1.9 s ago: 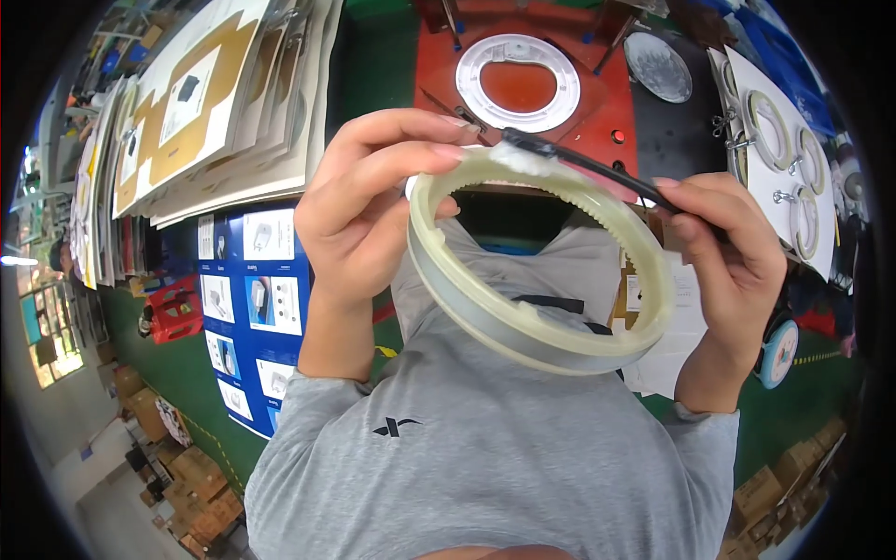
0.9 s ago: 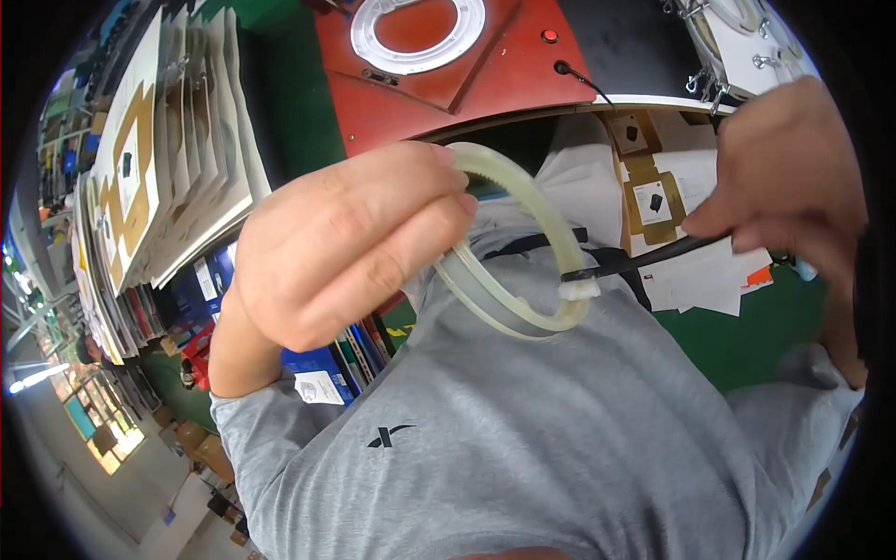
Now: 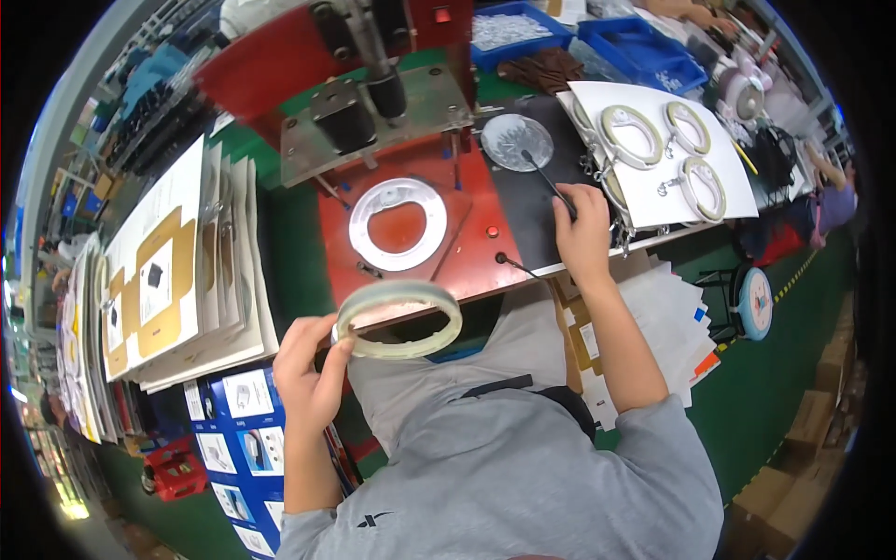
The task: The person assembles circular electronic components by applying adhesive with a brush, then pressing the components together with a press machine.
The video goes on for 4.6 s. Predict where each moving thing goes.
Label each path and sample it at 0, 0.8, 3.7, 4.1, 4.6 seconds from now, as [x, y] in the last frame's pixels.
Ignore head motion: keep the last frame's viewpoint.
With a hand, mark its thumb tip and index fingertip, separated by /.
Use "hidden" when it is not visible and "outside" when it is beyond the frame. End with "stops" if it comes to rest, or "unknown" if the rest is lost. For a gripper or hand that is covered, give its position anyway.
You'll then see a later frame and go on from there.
cream toothed ring with metal band: [399, 319] [394, 206] stops
left hand: [349, 339]/[341, 317] [377, 225]/[369, 236] [345, 284]/[337, 274] [339, 285]/[336, 276] [391, 261]/[384, 247]
right hand: [559, 201]/[562, 188] [410, 239]/[411, 226] [508, 268]/[500, 227] [501, 251]/[495, 216] [438, 223]/[423, 207]

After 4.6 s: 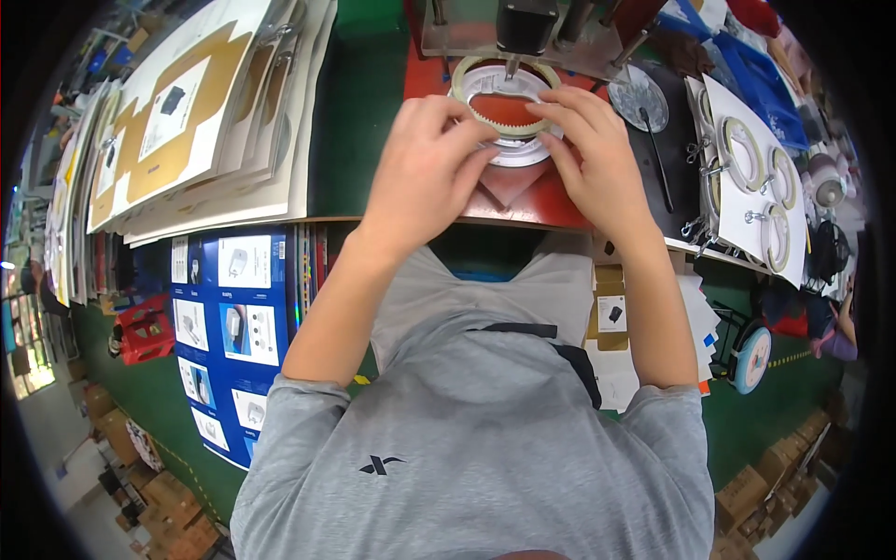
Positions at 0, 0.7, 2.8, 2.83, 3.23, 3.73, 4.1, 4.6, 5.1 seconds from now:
cream toothed ring with metal band: [505, 95] [502, 95] [509, 117] [508, 118] [512, 115] [512, 121] [503, 118] [509, 119] [500, 116]
left hand: [485, 152]/[486, 134] [470, 141]/[472, 131] [458, 116]/[450, 100] [461, 108]/[451, 91] [464, 106]/[472, 90] [468, 108]/[473, 94] [464, 113]/[460, 91] [471, 105]/[455, 84] [463, 103]/[442, 89]
right hand: [551, 135]/[543, 111] [518, 137]/[513, 122] [500, 160]/[503, 148] [500, 160]/[503, 148] [510, 165]/[501, 143] [507, 107]/[532, 69] [504, 110]/[534, 74] unknown

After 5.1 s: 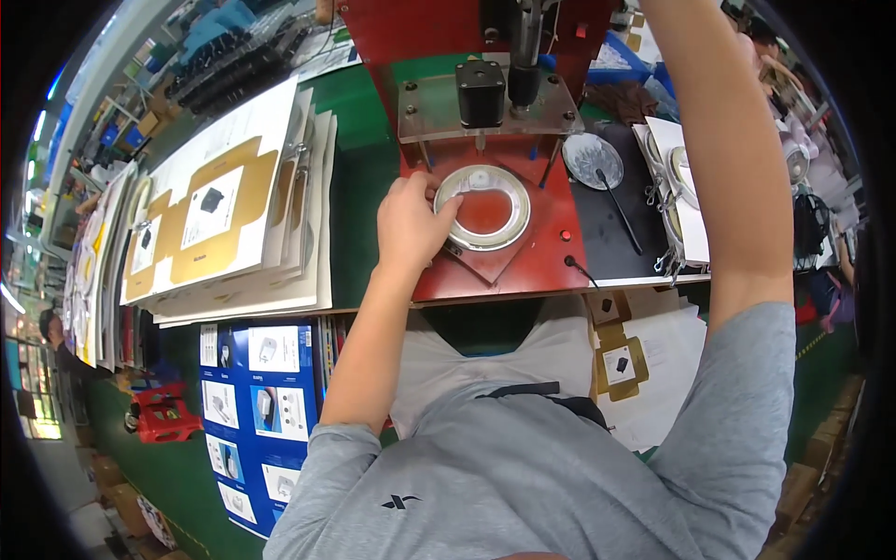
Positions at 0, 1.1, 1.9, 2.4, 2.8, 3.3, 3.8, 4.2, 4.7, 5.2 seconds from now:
cream toothed ring with metal band: [482, 207] [503, 229] [618, 262] [701, 232] [699, 237] [703, 239] [702, 239] [698, 237] [702, 239] [710, 239]
white plastic ring cover: [482, 209] [498, 230] [613, 262] [702, 233] [700, 237] [704, 240] [702, 239] [699, 237] [703, 239] [711, 239]
assembled cream and white ring: [745, 239] [745, 239] [745, 239] [750, 240] [740, 234] [740, 235] [730, 228] stops
plain white cardboard sheet: [679, 189] [679, 189] [679, 189] [679, 189] [679, 189] [679, 189] [727, 202] [720, 199] [715, 197] [729, 204]
left hand: [449, 201]/[431, 192] [459, 265]/[464, 253] [575, 289]/[576, 284] [682, 220]/[683, 231] [682, 224]/[670, 225] [687, 226]/[673, 229] [685, 226]/[673, 233] [684, 226]/[668, 228] [683, 226]/[671, 230] [690, 226]/[677, 228]

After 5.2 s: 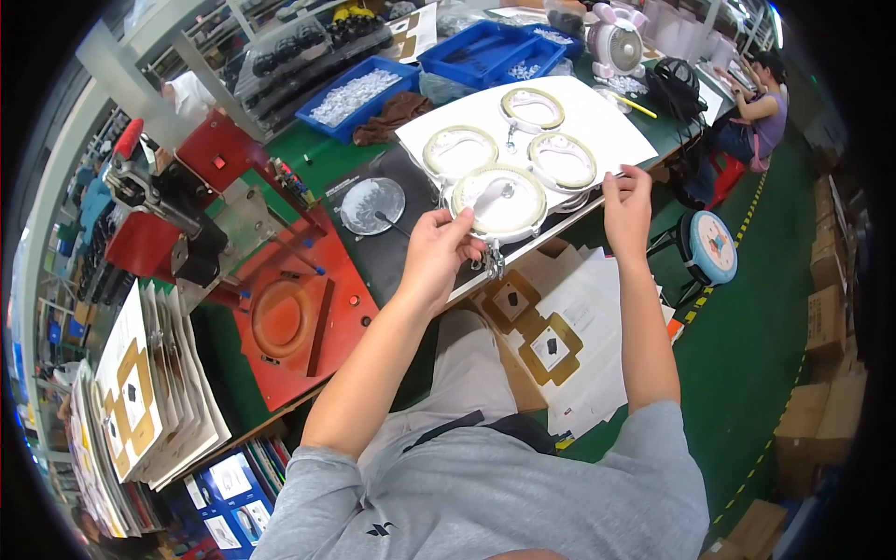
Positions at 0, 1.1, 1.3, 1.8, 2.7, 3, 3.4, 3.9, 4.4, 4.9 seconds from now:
cream toothed ring with metal band: [498, 203] [554, 161] stops
white plastic ring cover: [498, 203] [554, 161] stops
assembled cream and white ring: [563, 161] [569, 99] stops
plain white cardboard sheet: [521, 144] [522, 137] [528, 136] [535, 137] [489, 159] stops
blue printed sheet with white back: [230, 504] [230, 504] [230, 504] [230, 504] [230, 504] [230, 504] outside outside [218, 499] [570, 325]
white plastic ring cover: hidden hidden hidden hidden hidden hidden hidden [218, 549] [234, 530] [244, 517]
left hand: [468, 208]/[465, 215] [531, 220]/[529, 174] [531, 219]/[530, 174] [525, 211]/[524, 170] [425, 389]/[418, 388] [247, 469]/[240, 469] [292, 504]/[251, 495] outside [161, 558]/[138, 559] [270, 515]/[245, 505]
right hand: [603, 173]/[615, 169] [581, 100]/[586, 119] [619, 120]/[626, 126] [625, 138]/[627, 138] [528, 295]/[525, 306] [405, 404]/[411, 406] [379, 409]/[384, 408] [279, 469]/[235, 437] [399, 272]/[385, 257] [701, 344]/[688, 337]

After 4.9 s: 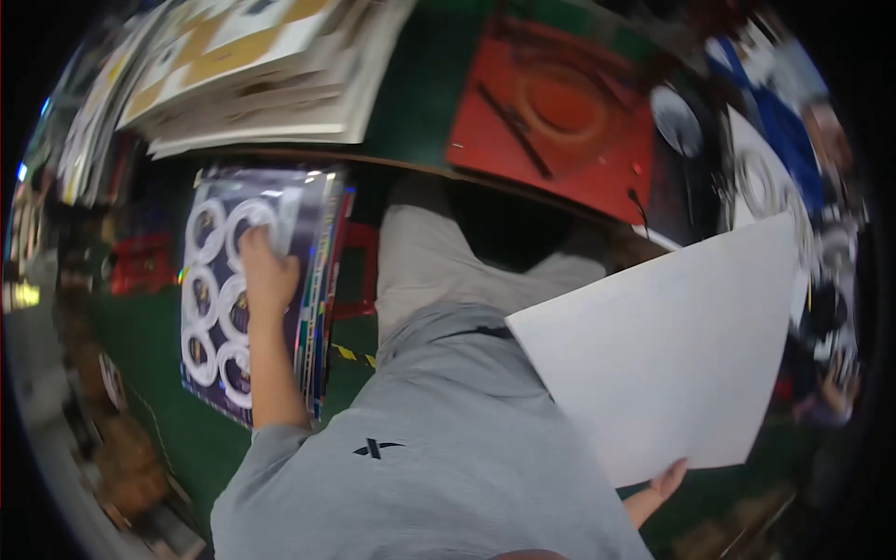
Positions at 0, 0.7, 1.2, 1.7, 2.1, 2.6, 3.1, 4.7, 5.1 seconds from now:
blue printed sheet with white back: [665, 357] [643, 390] [663, 367] stops
white plastic ring cover: [253, 231] [310, 212] [566, 124] [582, 113] stops
cream toothed ring with metal band: [193, 17] [193, 17] [193, 17] [193, 17] [198, 13] [203, 10] [226, 9] [406, 228] [547, 306]
white and gold printed sheet: [224, 49] [224, 49] [224, 49] [224, 49] [224, 49] [224, 49] [279, 16] [630, 204] [610, 401]
left hand: [287, 250]/[269, 220] [285, 199]/[274, 173] [597, 177]/[613, 151] [598, 184]/[617, 160] [214, 5]/outside [222, 4]/[194, 11] [208, 16]/[201, 24] [375, 95]/[393, 59] [547, 261]/[558, 244]
right hand: [680, 466]/[677, 451] [644, 450]/[637, 446] [632, 402]/[630, 402] [611, 321]/[609, 317] [596, 256]/[592, 249] [535, 249]/[546, 206] [509, 240]/[505, 223] [678, 343]/[674, 318] [580, 498]/[582, 484]

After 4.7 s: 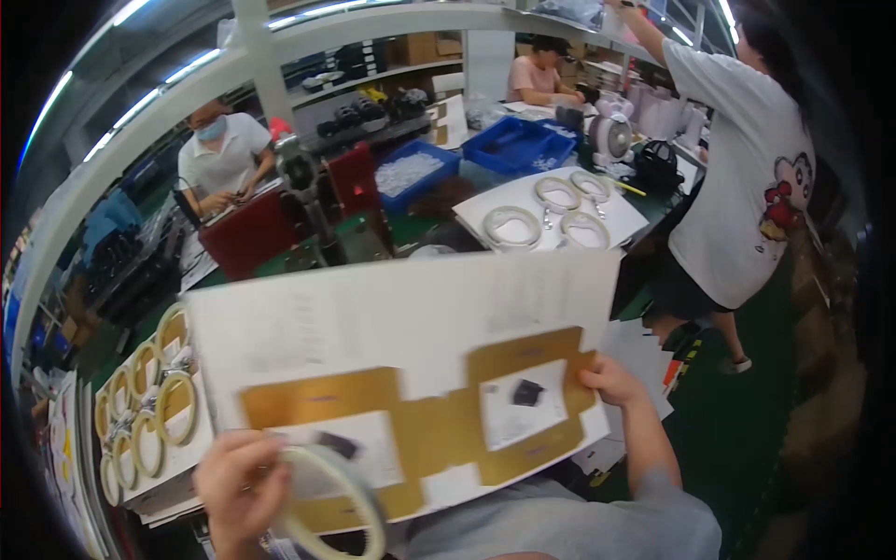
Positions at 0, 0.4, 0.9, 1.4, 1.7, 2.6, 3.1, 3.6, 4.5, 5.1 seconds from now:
black brush: [480, 296] [480, 296] [480, 296] [480, 296] [480, 296] [480, 296] [480, 296] [480, 296] [466, 271] [460, 277]
cream toothed ring with metal band: [328, 507] [454, 470] [447, 463] [450, 443] [447, 425] [443, 410] [463, 426] [453, 414] [408, 402] [413, 404]
white and gold printed sheet: [413, 392] [609, 435] [595, 402] [572, 385] stops
left hand: [258, 457]/[250, 437] [427, 450]/[424, 435] [418, 461]/[418, 445] [418, 443]/[413, 421] [406, 446]/[408, 430] [340, 453]/[333, 436] [414, 459]/[416, 442] [415, 460]/[403, 434] [379, 429]/[372, 412] [382, 432]/[375, 415]
right hand: [566, 379]/[551, 369] [674, 491]/[664, 485] [624, 418]/[629, 418] [473, 400]/[473, 431] [464, 364]/[465, 413] [465, 425]/[456, 414] [491, 434]/[474, 414] [459, 414]/[467, 391] [479, 281]/[481, 277] [477, 283]/[476, 280]

